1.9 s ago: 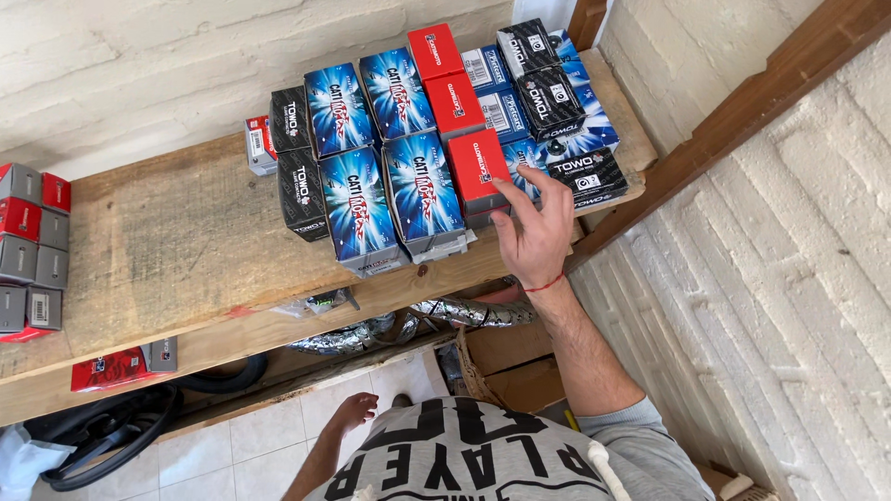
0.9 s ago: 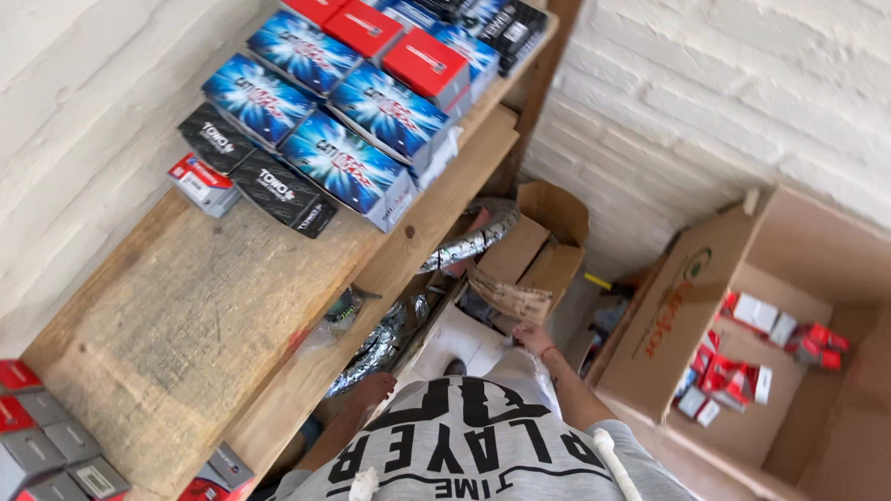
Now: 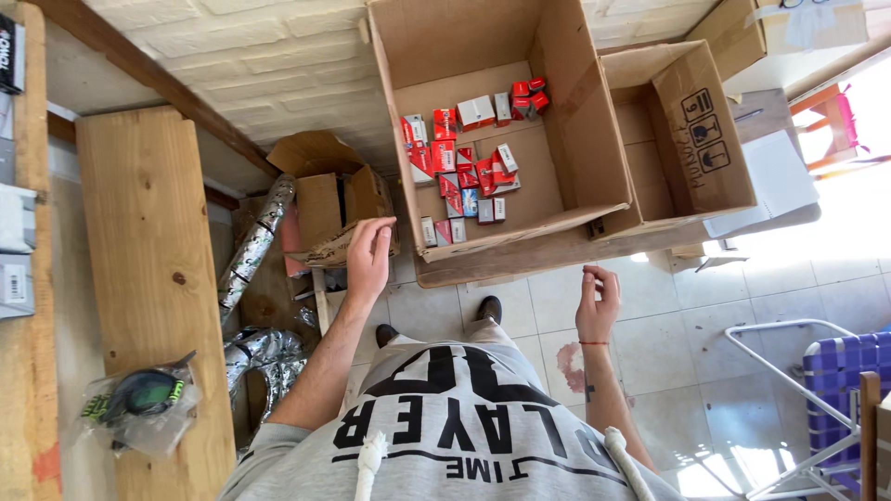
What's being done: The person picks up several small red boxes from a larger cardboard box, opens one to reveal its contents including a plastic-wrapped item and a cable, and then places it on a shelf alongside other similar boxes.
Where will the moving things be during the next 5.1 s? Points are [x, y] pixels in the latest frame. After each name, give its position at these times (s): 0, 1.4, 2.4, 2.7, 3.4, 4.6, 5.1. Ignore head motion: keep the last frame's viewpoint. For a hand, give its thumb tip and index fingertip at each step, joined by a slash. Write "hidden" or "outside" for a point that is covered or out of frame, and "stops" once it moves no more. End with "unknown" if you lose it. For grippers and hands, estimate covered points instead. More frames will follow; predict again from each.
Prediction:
small white and orange-red box: [476, 111] [476, 111] [474, 118] [474, 98] [501, 144] [520, 181] [492, 207]
left hand: [383, 227]/[394, 218] [403, 147]/[386, 106] [402, 156]/[386, 118] [422, 129]/[409, 103] [481, 143]/[470, 127] [513, 207]/[505, 169] [520, 220]/[462, 189]
right hand: [590, 274]/[586, 268] [536, 129]/[534, 128] [485, 137]/[484, 108] [490, 92]/[476, 107] [511, 170]/[499, 123] [511, 195]/[491, 152] [509, 200]/[470, 180]

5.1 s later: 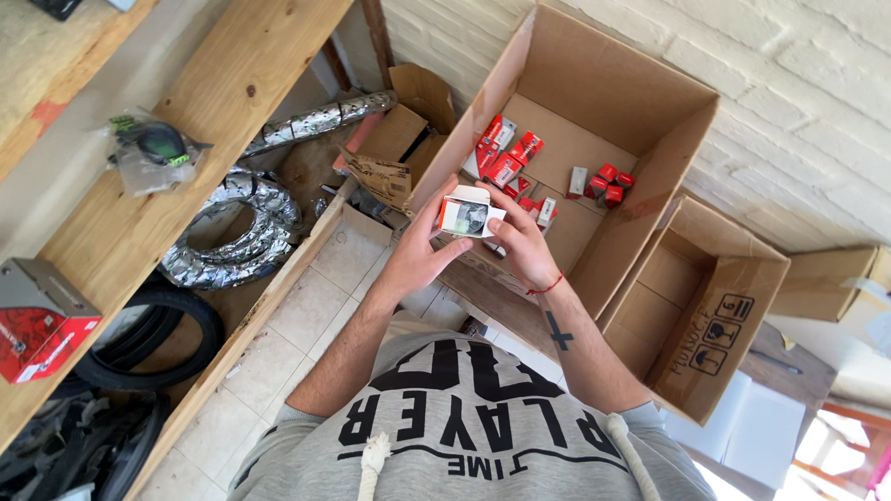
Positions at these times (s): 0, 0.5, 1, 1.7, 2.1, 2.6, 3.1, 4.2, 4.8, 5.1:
small white and orange-red box: [466, 214] [347, 237] [229, 277] [105, 327] [57, 322] [27, 275] [39, 254] [50, 265] [49, 275] [45, 283]
plastic-wrapped dark part: [469, 218] [347, 238] [233, 277] [106, 338] [57, 336] [28, 288] outside outside outside outside
left hand: [474, 240]/[456, 181] [314, 233]/[329, 202] [188, 278]/[198, 245] [119, 353]/[78, 341] [58, 347]/[35, 343] [21, 298]/[8, 297] outside outside outside outside
right hand: [487, 223]/[477, 186] [371, 247]/[351, 216] [254, 284]/[243, 253] [128, 345]/[109, 315] [86, 337]/[63, 307] [64, 285]/[39, 258] [50, 265]/[32, 240] [55, 263]/[55, 243] [58, 285]/[42, 258] [46, 288]/[41, 267]

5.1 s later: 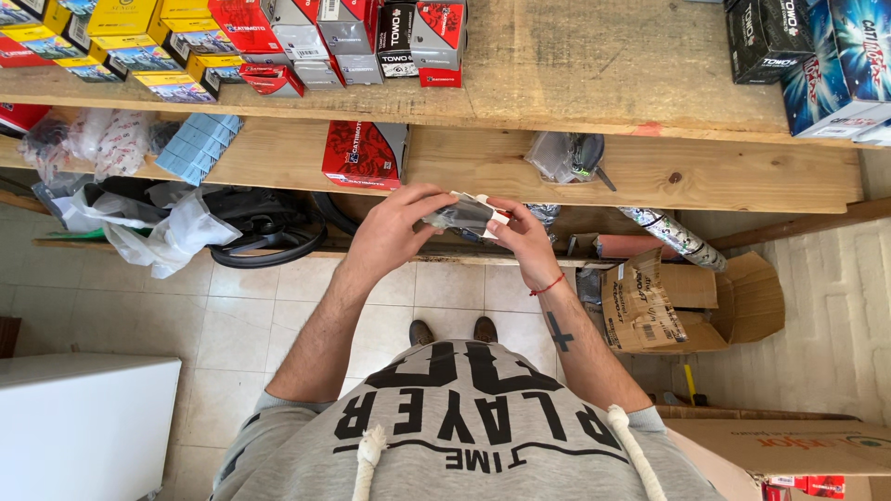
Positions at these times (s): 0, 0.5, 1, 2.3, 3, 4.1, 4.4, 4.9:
small white and orange-red box: [486, 217] [482, 215] [486, 211] [465, 221] [467, 220] [477, 205] [464, 214] [444, 214]
plastic-wrapped dark part: [462, 216] [471, 215] [480, 209] [465, 204] hidden hidden hidden hidden
left hand: [440, 230]/[452, 202] [462, 229]/[471, 209] [457, 211]/[439, 185] [459, 210]/[460, 172] [450, 207]/[467, 192] [459, 217]/[462, 175] [455, 241]/[452, 177] [439, 258]/[434, 180]
right hand: [485, 223]/[489, 198] [473, 232]/[483, 196] [488, 223]/[489, 186] [469, 240]/[482, 192] [474, 236]/[490, 189] [468, 221]/[501, 176] [472, 222]/[478, 204] [438, 247]/[461, 206]

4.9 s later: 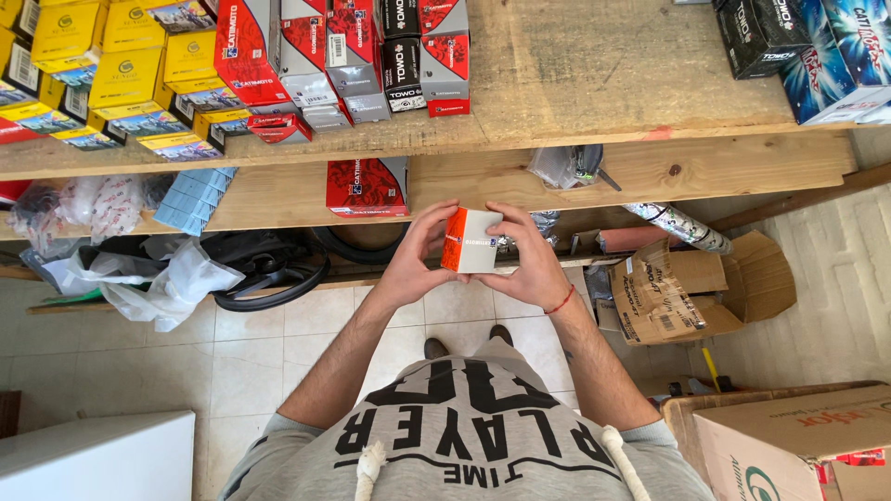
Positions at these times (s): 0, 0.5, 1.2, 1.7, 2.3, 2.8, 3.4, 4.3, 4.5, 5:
small white and orange-red box: [472, 241] [524, 96] outside outside outside hidden hidden hidden hidden hidden
left hand: [471, 285]/[456, 207] [439, 234]/[440, 217] [417, 282]/[417, 284] [418, 281]/[418, 285] [393, 301]/[390, 301] [493, 318]/[490, 313] [736, 435]/[742, 441] outside outside outside
right hand: [469, 274]/[488, 231] [524, 140]/[554, 57] [486, 23]/outside [502, 12]/outside [544, 302]/[546, 286] outside outside outside outside outside/[879, 493]

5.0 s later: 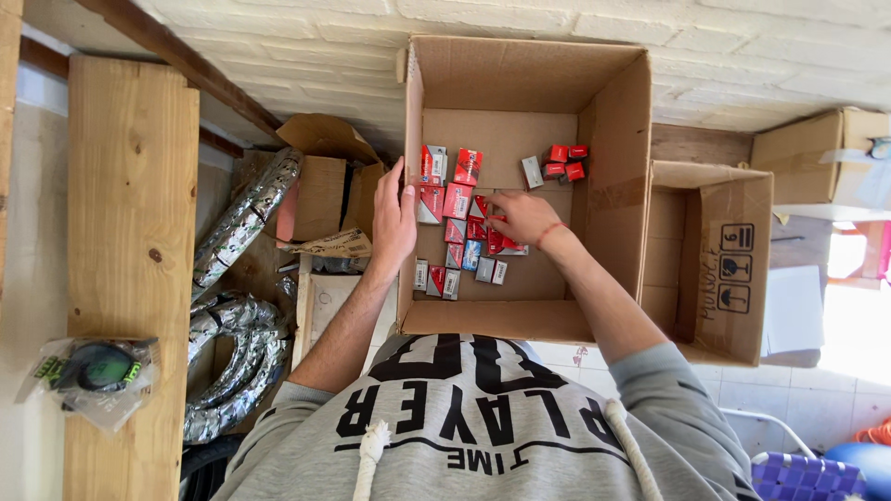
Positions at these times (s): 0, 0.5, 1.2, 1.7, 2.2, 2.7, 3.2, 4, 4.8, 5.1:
small red and gray box: [457, 200] [454, 200] [470, 189] [501, 220] [513, 226] [521, 223] [510, 236] [511, 235] [515, 234] [519, 230]
left hand: [405, 191]/[403, 161] [401, 190]/[395, 161] [470, 223]/[463, 165] [479, 245]/[494, 206] [509, 257]/[499, 187] [504, 256]/[519, 208] [492, 209]/[503, 195] [494, 259]/[513, 219] [490, 237]/[508, 192] [512, 261]/[520, 213]
right hand: [489, 224]/[486, 200] [442, 233]/[431, 188] [485, 195]/[478, 147] [513, 250]/[521, 180] [525, 268]/[552, 224] [525, 245]/[536, 192] [516, 256]/[524, 207] [518, 235]/[511, 201] [526, 237]/[526, 190] [517, 235]/[525, 182]

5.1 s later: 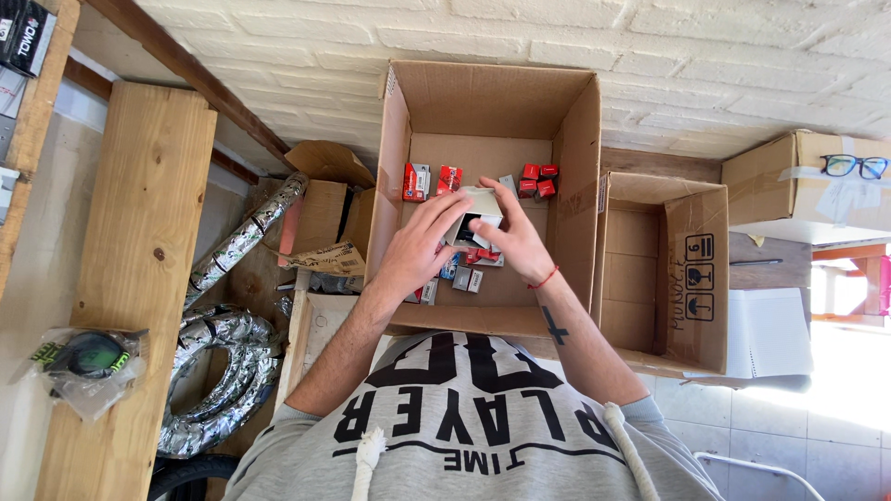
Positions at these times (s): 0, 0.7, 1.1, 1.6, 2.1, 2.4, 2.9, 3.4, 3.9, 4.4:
small red and gray box: [476, 223] [469, 220] [477, 211] [505, 176] [514, 172] [499, 205] [481, 233] [454, 272] [400, 322] [292, 414]
black relay with white connector: [471, 227] [468, 217] [474, 208] [459, 210] [446, 212] [441, 214] [437, 252] [434, 291] [389, 327] [295, 417]
left hand: [467, 249]/[470, 201] [462, 236]/[460, 187] [460, 219]/[460, 173] [434, 192]/[457, 176] [435, 212]/[436, 189] [448, 227]/[433, 198] [433, 258]/[431, 245] [434, 299]/[433, 276] [403, 362]/[380, 321] [284, 433]/[275, 392]
right hand: [470, 224]/[480, 178] [486, 235]/[477, 196] [484, 225]/[485, 188] [486, 206]/[514, 163] [492, 208]/[517, 163] [505, 217]/[516, 195] [488, 252]/[498, 219] [460, 288]/[459, 246] [407, 325]/[395, 285] [298, 432]/[275, 371]

